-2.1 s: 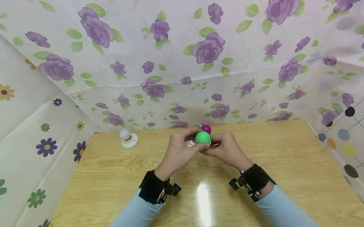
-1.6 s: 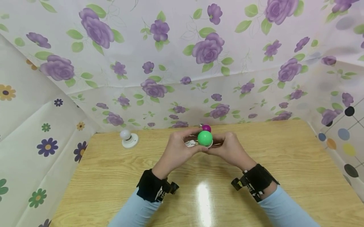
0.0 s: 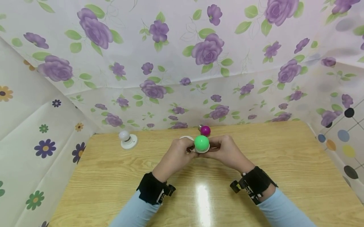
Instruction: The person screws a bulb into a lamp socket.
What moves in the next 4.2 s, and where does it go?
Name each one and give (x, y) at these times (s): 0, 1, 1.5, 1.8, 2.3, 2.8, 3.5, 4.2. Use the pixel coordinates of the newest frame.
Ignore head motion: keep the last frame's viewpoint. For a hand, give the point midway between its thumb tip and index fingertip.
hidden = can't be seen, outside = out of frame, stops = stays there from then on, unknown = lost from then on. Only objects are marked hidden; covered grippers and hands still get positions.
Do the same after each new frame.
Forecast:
green light bulb: (201, 143) (161, 127) (149, 129) (145, 130) stops
white plug-in lamp socket: (202, 151) (164, 133) (152, 135) (148, 137) (147, 137) (147, 137) (147, 139) hidden
left hand: (197, 152) (165, 135) (154, 136) (150, 137) (148, 139) (148, 139) (147, 141) (165, 135)
right hand: (197, 149) (204, 141) stops

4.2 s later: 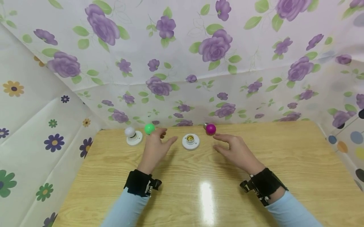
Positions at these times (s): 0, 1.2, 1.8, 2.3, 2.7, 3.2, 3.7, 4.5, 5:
magenta light bulb: (210, 129) (210, 129) (210, 129) (210, 129) (210, 129) (210, 129) (210, 128) (214, 130) (218, 128)
left hand: (170, 133) (189, 143) (188, 141) (187, 135) (186, 137) (184, 138) (184, 140) stops

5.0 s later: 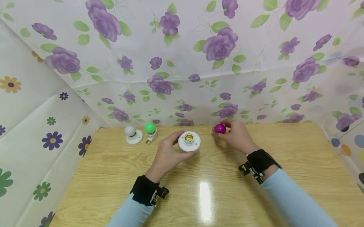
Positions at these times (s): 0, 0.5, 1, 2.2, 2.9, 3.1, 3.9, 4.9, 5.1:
round white lamp socket: (189, 141) (191, 141) (197, 142) (202, 147) stops
magenta light bulb: (220, 129) (226, 124) (215, 124) (206, 137) stops
left hand: (188, 141) (189, 140) (196, 141) (205, 144) stops
right hand: (215, 129) (220, 123) (210, 125) (201, 137) stops

